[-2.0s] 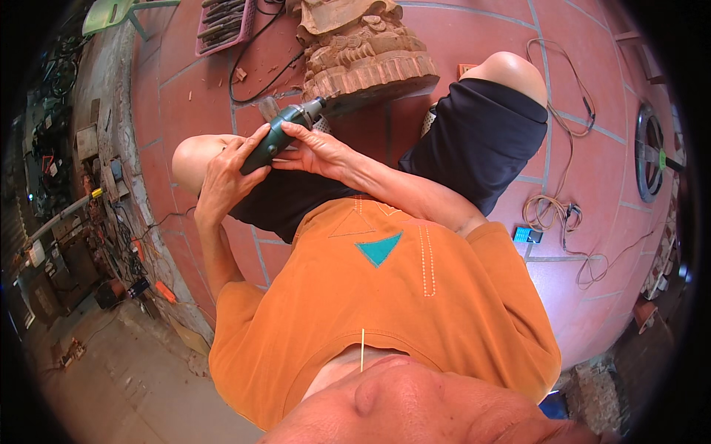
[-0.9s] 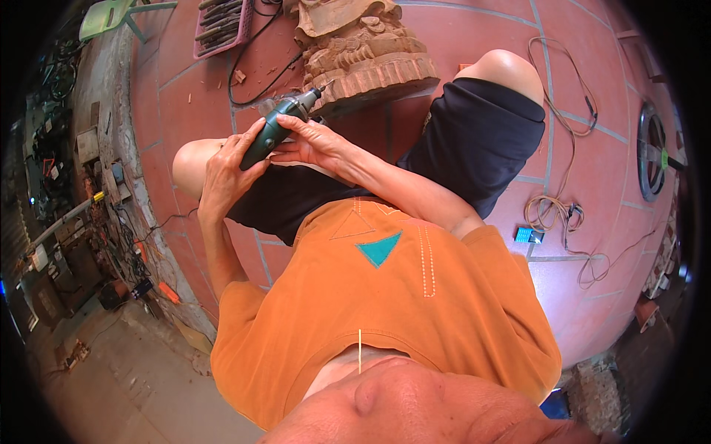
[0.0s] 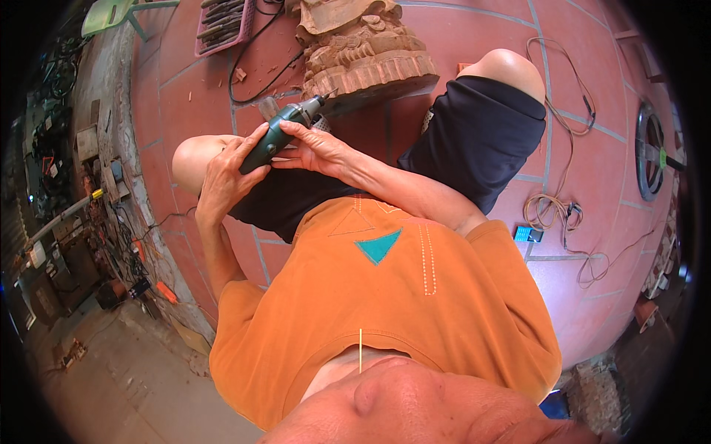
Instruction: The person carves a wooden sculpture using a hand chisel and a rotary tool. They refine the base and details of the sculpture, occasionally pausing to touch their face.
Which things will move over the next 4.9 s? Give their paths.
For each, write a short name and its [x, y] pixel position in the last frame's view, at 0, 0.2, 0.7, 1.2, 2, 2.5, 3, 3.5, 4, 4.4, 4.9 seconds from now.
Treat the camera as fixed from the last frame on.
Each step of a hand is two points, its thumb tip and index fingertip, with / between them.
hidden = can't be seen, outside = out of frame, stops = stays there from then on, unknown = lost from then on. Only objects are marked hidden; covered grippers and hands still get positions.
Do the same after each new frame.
left hand: [264, 169]/[265, 123] [264, 170]/[266, 124] [263, 173]/[266, 127] [263, 171]/[266, 127] [268, 160]/[266, 116] [269, 156]/[265, 114] [269, 159]/[266, 115] [266, 165]/[266, 121] [265, 170]/[267, 124] [265, 167]/[266, 122] [266, 161]/[264, 118]

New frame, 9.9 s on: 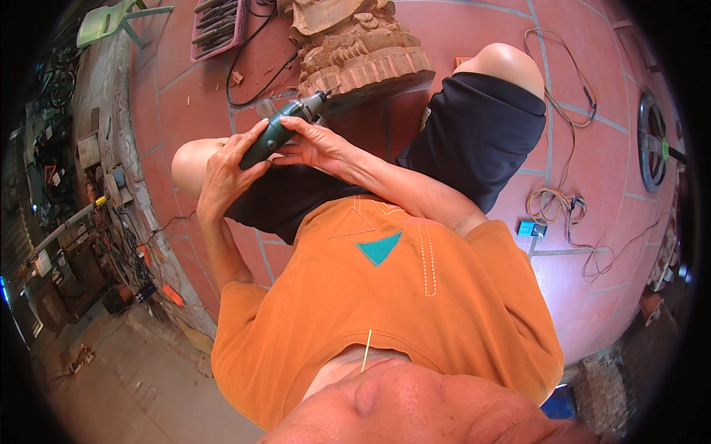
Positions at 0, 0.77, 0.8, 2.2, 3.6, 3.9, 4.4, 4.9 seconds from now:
wooden toothpick: [367, 350] [367, 350] [367, 350] [367, 350] [347, 381] [345, 380] hidden hidden
left hand: [266, 163]/[265, 119] [269, 160]/[264, 116] [269, 160]/[265, 116] [269, 163]/[266, 120] [334, 347]/[331, 367] [323, 351]/[330, 371] [319, 357]/[331, 363] [317, 354]/[329, 357]

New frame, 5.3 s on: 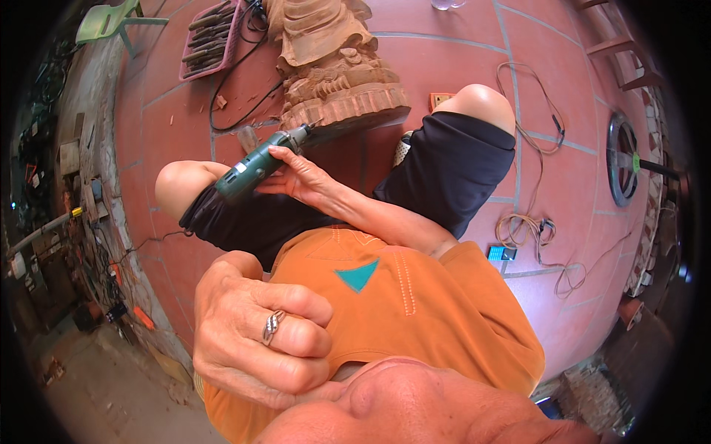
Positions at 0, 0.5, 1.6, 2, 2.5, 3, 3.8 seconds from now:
left hand: [307, 375]/[296, 368] [325, 380]/[317, 377] [315, 384]/[317, 374] [318, 388]/[333, 377] [332, 385]/[331, 374] [344, 359]/[358, 368] [257, 198]/[245, 158]

